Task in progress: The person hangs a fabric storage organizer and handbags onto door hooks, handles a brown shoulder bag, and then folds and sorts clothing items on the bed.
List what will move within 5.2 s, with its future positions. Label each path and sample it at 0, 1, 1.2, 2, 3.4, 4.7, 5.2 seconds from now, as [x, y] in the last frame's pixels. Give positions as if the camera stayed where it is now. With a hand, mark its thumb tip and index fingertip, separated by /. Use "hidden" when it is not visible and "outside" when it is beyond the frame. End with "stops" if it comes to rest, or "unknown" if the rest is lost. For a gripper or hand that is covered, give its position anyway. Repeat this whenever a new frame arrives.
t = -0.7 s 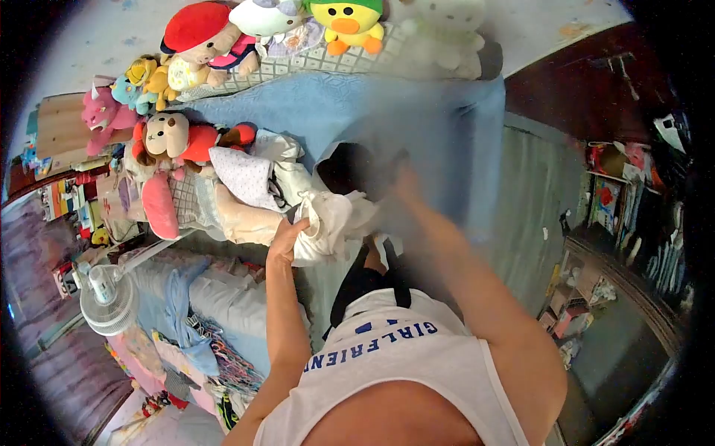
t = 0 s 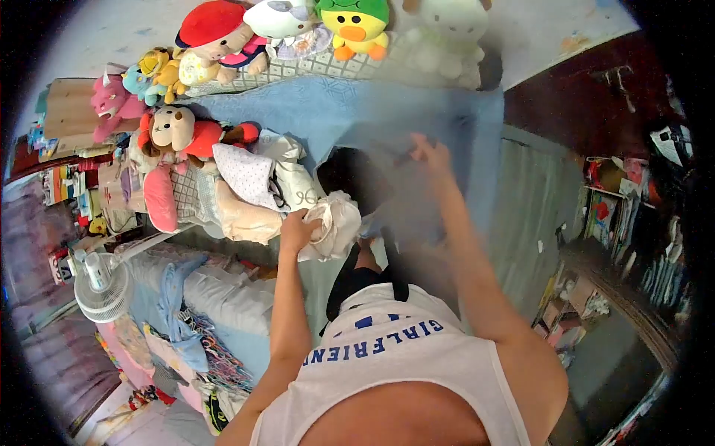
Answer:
white and dark gray garment: [336, 214] [319, 251] [302, 284] [242, 405] [218, 405] hidden hidden
white dotted garment with black trim: [249, 176] [249, 176] [249, 176] [249, 176] [249, 176] [246, 175] [298, 160]
left hand: [319, 223]/[310, 216] [277, 245]/[302, 231] [250, 285]/[280, 265] [222, 413]/[216, 408] [202, 358]/[204, 357] [282, 178]/[273, 163] [271, 180]/[275, 177]
right hand: [416, 139]/[413, 139] [325, 255]/[329, 245] [282, 341]/[281, 327] [226, 432]/[215, 426] [242, 382]/[231, 373] [319, 246]/[327, 237] [312, 197]/[316, 191]

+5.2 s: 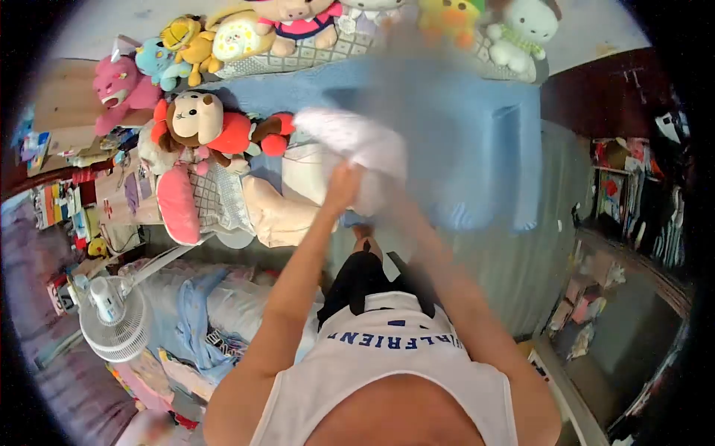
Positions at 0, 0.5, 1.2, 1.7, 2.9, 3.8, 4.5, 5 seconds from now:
white dotted garment with black trim: [360, 148] [529, 186] [594, 266] [596, 191] [551, 169] [526, 209] [528, 185] [532, 214]
left hand: [354, 165]/[354, 163] [481, 148]/[476, 137] [626, 280]/[642, 257] unknown
right hand: [378, 188]/[379, 182] [540, 180]/[540, 187] [644, 252]/[644, 244] [625, 250]/[615, 213] [648, 175]/[647, 157] [570, 168]/[575, 133] [621, 148]/[628, 138] [595, 188]/[593, 171]

